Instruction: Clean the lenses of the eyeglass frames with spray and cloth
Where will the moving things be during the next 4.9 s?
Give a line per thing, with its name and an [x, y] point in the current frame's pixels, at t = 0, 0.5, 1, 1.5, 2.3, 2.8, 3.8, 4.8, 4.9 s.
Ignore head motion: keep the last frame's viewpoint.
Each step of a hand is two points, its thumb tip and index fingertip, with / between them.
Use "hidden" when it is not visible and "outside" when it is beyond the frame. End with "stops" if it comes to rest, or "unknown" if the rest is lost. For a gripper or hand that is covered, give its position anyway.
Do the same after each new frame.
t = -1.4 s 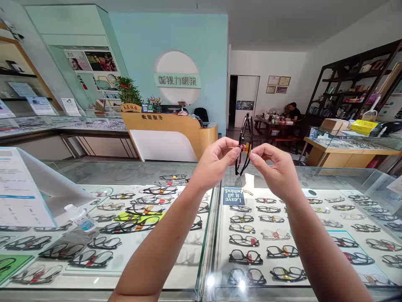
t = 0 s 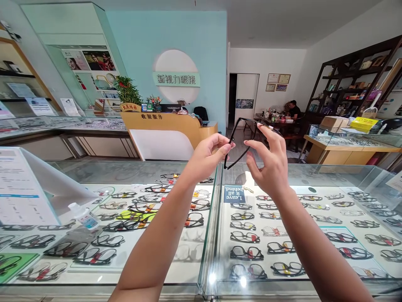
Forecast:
black round eyeglasses: [239, 141] [226, 128] [244, 143] [256, 167] [266, 173] [253, 176] [237, 194] [257, 176] [258, 176]
small clear spray bottle: [86, 218] [86, 218] [86, 218] [86, 218] [170, 201] [218, 191] [220, 192] [82, 209] [73, 216]
left hand: [235, 144]/[230, 148] [222, 132]/[216, 136] [243, 149]/[238, 152] [175, 195]/[170, 184] unknown
right hand: [250, 155]/[243, 144] [249, 154]/[248, 154] [234, 163]/[233, 151] [245, 184]/[242, 170] [254, 182]/[252, 171] [246, 189]/[242, 181] [235, 207]/[227, 201] [255, 182]/[247, 173] [256, 181]/[248, 173]

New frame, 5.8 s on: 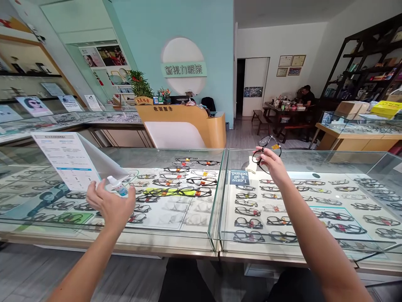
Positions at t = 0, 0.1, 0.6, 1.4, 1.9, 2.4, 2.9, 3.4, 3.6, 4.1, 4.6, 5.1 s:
black round eyeglasses: [264, 152] [265, 152] [275, 150] [274, 149] [261, 153] [242, 164] [239, 168] [235, 172] stops
off-white cleaning cloth: [252, 165] [252, 165] [252, 165] [252, 156] [238, 157] [227, 166] [231, 160] [232, 165] [233, 165] [231, 165] [230, 169] [231, 166]
left hand: [136, 187]/[110, 180] [151, 187]/[130, 175] [245, 164]/[245, 163] [254, 158]/[249, 157] [233, 153]/[230, 158] [226, 159]/[220, 165] [230, 165]/[227, 171] [233, 162]/[227, 160] [233, 163]/[227, 159] [234, 163]/[234, 167] [235, 164]/[232, 169] [235, 170]/[232, 166]
right hand: [261, 155]/[256, 149] [261, 155]/[256, 149] [270, 152]/[267, 146] [267, 152]/[263, 148] [256, 158]/[251, 153] [242, 170]/[236, 167] [238, 174]/[232, 172] [234, 180]/[228, 178] [236, 180]/[228, 177] [236, 175]/[229, 177] [234, 174]/[228, 181] [238, 171]/[232, 179]

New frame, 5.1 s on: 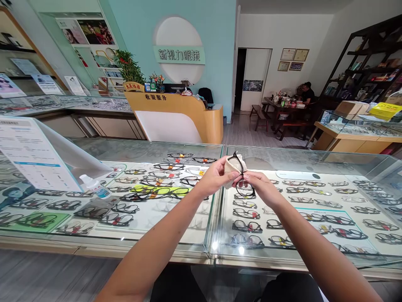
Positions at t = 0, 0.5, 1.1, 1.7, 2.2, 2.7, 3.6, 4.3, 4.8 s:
off-white cleaning cloth: [235, 169] [235, 176] [234, 177] [234, 175] [234, 175] [232, 177] [234, 172] [233, 175] [233, 176]
left hand: [241, 174]/[235, 168] [236, 164]/[233, 172] [235, 161]/[231, 173] [243, 175]/[237, 170] [239, 168]/[236, 167] [235, 161]/[231, 172] [242, 173]/[236, 169] [241, 170]/[235, 171] [235, 162]/[236, 165]

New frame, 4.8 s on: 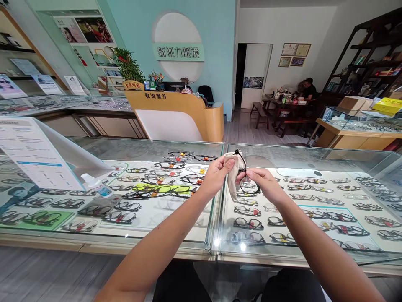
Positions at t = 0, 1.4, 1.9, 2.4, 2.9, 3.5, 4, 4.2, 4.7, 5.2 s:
black round eyeglasses: [245, 173] [251, 161] stops
off-white cleaning cloth: [234, 174] [242, 186] [243, 182] [244, 188] [242, 188] [243, 184] [240, 187] [240, 189] [241, 184] [239, 185]
left hand: [235, 160]/[237, 163] [249, 172]/[248, 173] [253, 177]/[250, 173] [249, 171]/[248, 167] [252, 173]/[250, 167] [253, 177]/[252, 166] [249, 171]/[249, 165] [246, 168]/[249, 167] [251, 174]/[250, 165] [245, 170]/[251, 166]
right hand: [245, 171]/[237, 182] [255, 162]/[244, 163] [253, 162]/[242, 164] [252, 163]/[242, 166] [251, 164]/[240, 164] [252, 164]/[242, 163] [250, 166]/[239, 166] stops

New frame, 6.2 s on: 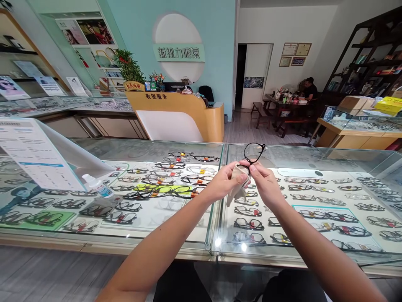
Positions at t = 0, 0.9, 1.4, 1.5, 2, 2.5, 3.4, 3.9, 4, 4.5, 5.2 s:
black round eyeglasses: [251, 164] [250, 164] [250, 163] [250, 162] [250, 165] [249, 164] [249, 164] [301, 150] [305, 152] [302, 150] [268, 135]
off-white cleaning cloth: [238, 183] [238, 186] [238, 187] [238, 185] [238, 190] [238, 185] [241, 193] [255, 197] [268, 201] [281, 213] [281, 213]
left hand: [247, 175]/[249, 166] [246, 175]/[250, 167] [244, 169]/[250, 168] [245, 174]/[250, 168] [244, 166]/[249, 167] [250, 175]/[249, 166] [249, 171]/[248, 170] [267, 169]/[264, 181] [283, 176]/[277, 187] [282, 156]/[278, 117] [253, 142]/[249, 108]
right hand: [250, 166]/[241, 175] [251, 166]/[239, 166] [252, 166]/[241, 167] [253, 165]/[242, 165] [249, 166]/[240, 175] [249, 166]/[246, 183] [248, 168]/[237, 171] [308, 150]/[291, 152] [315, 152]/[297, 156] [306, 146]/[294, 163] [274, 126]/[266, 143]

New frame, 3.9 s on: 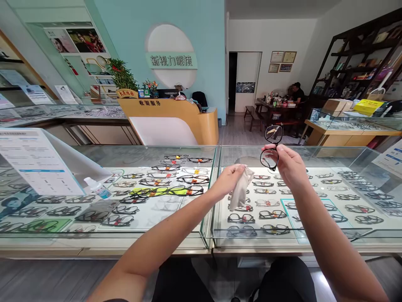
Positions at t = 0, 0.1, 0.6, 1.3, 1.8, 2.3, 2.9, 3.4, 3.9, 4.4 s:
black round eyeglasses: [272, 147] [275, 148] [270, 146] [241, 136] [230, 114] stops
off-white cleaning cloth: [241, 189] [252, 192] [265, 203] stops
left hand: [248, 164]/[248, 175] [261, 169]/[259, 180] [255, 151]/[250, 122] [231, 142]/[226, 116] [224, 126]/[208, 103] [222, 124]/[207, 101] [222, 125]/[206, 102] [220, 125]/[207, 103] [218, 125]/[208, 104] [225, 125]/[204, 103]
right hand: [276, 146]/[265, 149] [280, 148]/[270, 152] [272, 143]/[265, 157] [245, 129]/[241, 142] [243, 129]/[249, 108] [242, 128]/[250, 106] [243, 127]/[250, 107] [241, 127]/[250, 107] [239, 127]/[247, 108] [245, 124]/[250, 103]

